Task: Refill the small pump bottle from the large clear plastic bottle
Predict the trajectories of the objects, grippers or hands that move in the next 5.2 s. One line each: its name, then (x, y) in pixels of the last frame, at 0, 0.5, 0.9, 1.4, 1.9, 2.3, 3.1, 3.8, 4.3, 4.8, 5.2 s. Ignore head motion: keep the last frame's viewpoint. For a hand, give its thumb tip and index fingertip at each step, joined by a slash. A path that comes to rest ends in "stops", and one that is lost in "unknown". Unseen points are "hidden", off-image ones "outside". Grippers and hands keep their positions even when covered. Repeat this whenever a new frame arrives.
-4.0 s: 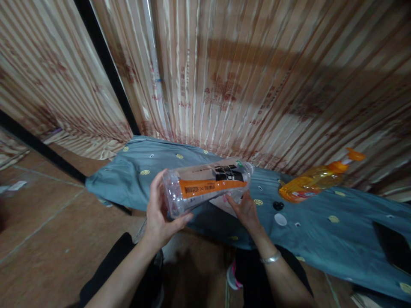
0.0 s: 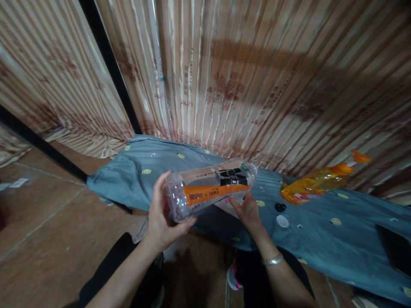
left hand: (197, 217)/(170, 171) (198, 217)/(171, 173) (198, 217)/(170, 174) (198, 217)/(170, 174) (196, 215)/(169, 173) (194, 215)/(169, 173) (188, 214)/(167, 174) (188, 210)/(167, 174) stops

